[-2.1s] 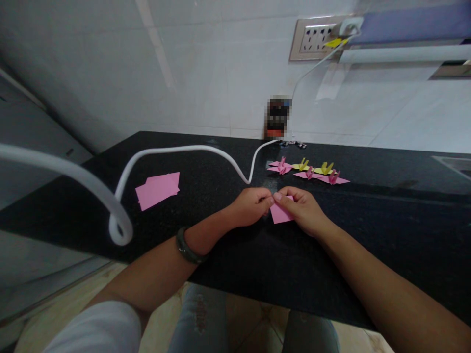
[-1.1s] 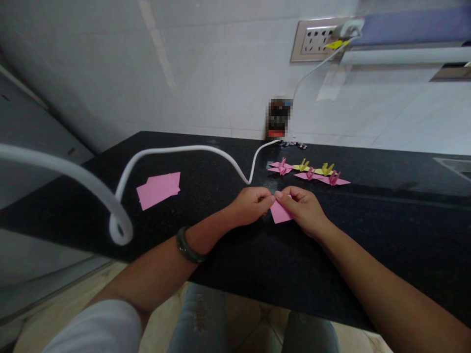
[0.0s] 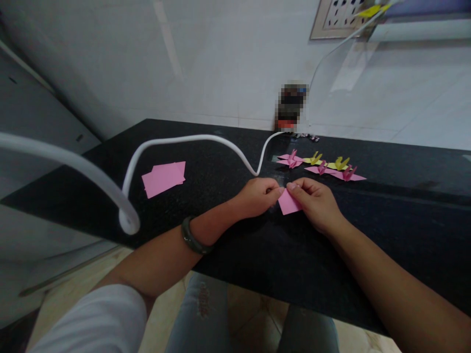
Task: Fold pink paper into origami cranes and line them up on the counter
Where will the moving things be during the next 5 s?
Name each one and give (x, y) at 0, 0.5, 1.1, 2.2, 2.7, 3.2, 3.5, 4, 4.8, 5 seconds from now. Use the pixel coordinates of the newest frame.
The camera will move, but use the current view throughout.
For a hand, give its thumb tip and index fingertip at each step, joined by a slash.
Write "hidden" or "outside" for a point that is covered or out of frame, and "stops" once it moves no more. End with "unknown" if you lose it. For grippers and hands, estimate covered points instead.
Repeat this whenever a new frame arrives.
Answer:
folded pink paper square: (289, 201) (293, 186) (293, 185) (284, 181) (279, 183) (279, 187) (279, 189) (280, 191) (273, 195) (274, 196)
left hand: (284, 190)/(279, 200) (282, 186)/(278, 195) (287, 194)/(280, 200) (281, 182)/(278, 186) (277, 177)/(273, 182) (280, 182)/(276, 186) (282, 186)/(280, 190) stops
right hand: (291, 186)/(289, 191) (292, 185)/(288, 188) (299, 181)/(298, 183) (290, 188)/(291, 196) (291, 187)/(291, 192) (288, 189)/(290, 189) (289, 189)/(289, 189) (289, 187)/(290, 188) (279, 199)/(281, 198) (277, 202)/(281, 202)

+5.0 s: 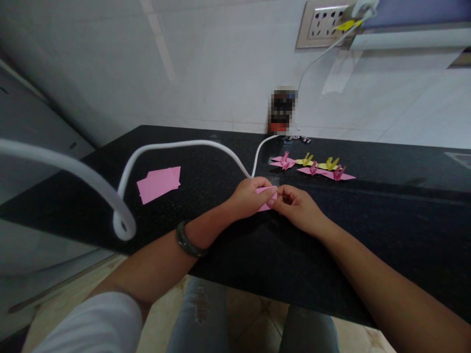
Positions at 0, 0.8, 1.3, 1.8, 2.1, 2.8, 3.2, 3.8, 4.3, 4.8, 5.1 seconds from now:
left hand: (275, 190)/(273, 195) (270, 180)/(269, 187) (270, 180)/(269, 187) (271, 182)/(271, 188) (271, 182)/(271, 189) (274, 185)/(272, 191) (270, 181)/(270, 186) (270, 182)/(269, 185) (273, 183)/(272, 187) (271, 185)/(270, 186) (268, 182)/(271, 184)
right hand: (270, 204)/(275, 203) (274, 197)/(277, 199) (278, 192)/(280, 196) (273, 199)/(276, 204) (272, 201)/(278, 206) (281, 190)/(281, 196) (282, 188)/(285, 191) (278, 195)/(281, 191) (283, 190)/(281, 188) (276, 197)/(275, 195) (281, 192)/(280, 192)

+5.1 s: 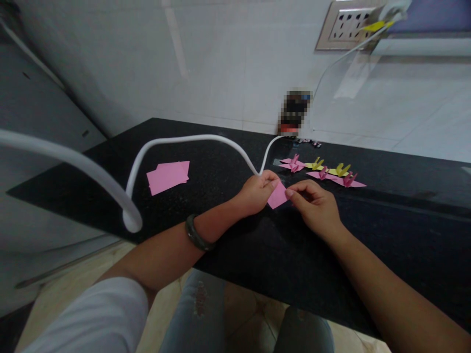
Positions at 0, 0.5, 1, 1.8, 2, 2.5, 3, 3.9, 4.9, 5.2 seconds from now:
folded pink paper square: (277, 195) (277, 193) (277, 193) (275, 188) (277, 189) (283, 193) (288, 191) (292, 195) outside outside
left hand: (277, 183)/(279, 185) (277, 181)/(278, 182) (276, 180)/(277, 182) (273, 177)/(274, 179) (277, 179)/(278, 181) (283, 187)/(287, 184) (286, 187)/(289, 184) (290, 192)/(291, 192) outside/(293, 352) outside
right hand: (290, 194)/(289, 193) (285, 196)/(288, 195) (286, 197)/(288, 195) (286, 195)/(288, 196) (289, 193)/(289, 193) (292, 192)/(291, 189) (300, 187)/(297, 190) (297, 190)/(295, 191) outside outside

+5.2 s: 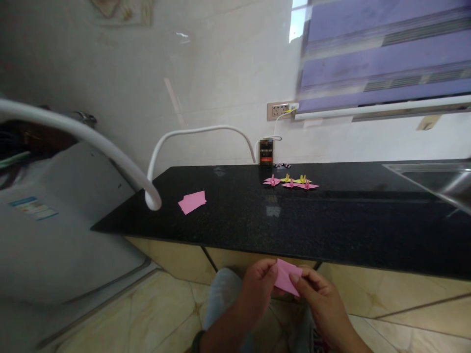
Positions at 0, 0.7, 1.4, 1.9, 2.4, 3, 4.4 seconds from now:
folded pink paper square: (288, 277) (290, 240) (278, 202) (275, 188) (274, 192) (273, 194) (272, 197)
left hand: (277, 264)/(287, 268) (283, 229)/(291, 235) (275, 197)/(276, 199) (272, 185)/(274, 189) (271, 185)/(274, 190) stops
right hand: (293, 277)/(290, 279) (299, 239)/(297, 246) (285, 201)/(283, 206) (282, 186)/(279, 191) (278, 191)/(278, 195) (278, 195)/(273, 187) (275, 196)/(275, 199)

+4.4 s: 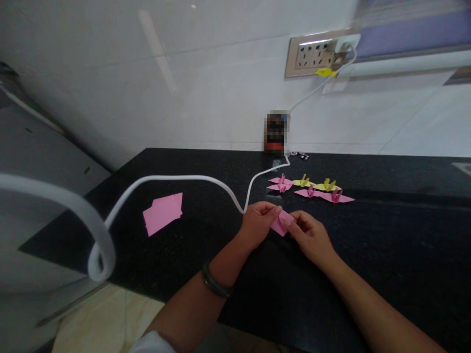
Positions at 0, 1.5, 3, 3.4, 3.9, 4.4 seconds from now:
folded pink paper square: (282, 222) (288, 219) (279, 213) (278, 212) (281, 212) (285, 214)
right hand: (287, 222)/(287, 222) (293, 219)/(293, 225) (288, 228)/(286, 213) (288, 229)/(285, 214) (290, 229)/(285, 214) (293, 227)/(289, 215)

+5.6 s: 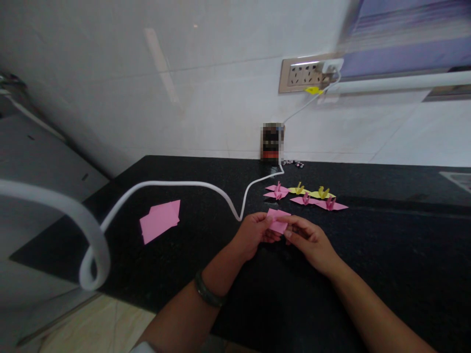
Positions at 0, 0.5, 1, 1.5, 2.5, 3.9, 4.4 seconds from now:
left hand: (275, 216)/(280, 223) (275, 217)/(280, 224) (275, 217)/(280, 224) (274, 216)/(278, 222) (287, 228)/(290, 232) (284, 227)/(285, 237) (282, 222)/(288, 234)
right hand: (287, 233)/(279, 221) (287, 233)/(279, 222) (284, 235)/(279, 222) (285, 235)/(278, 223) (291, 225)/(287, 229) (291, 225)/(292, 219) (291, 225)/(289, 227)

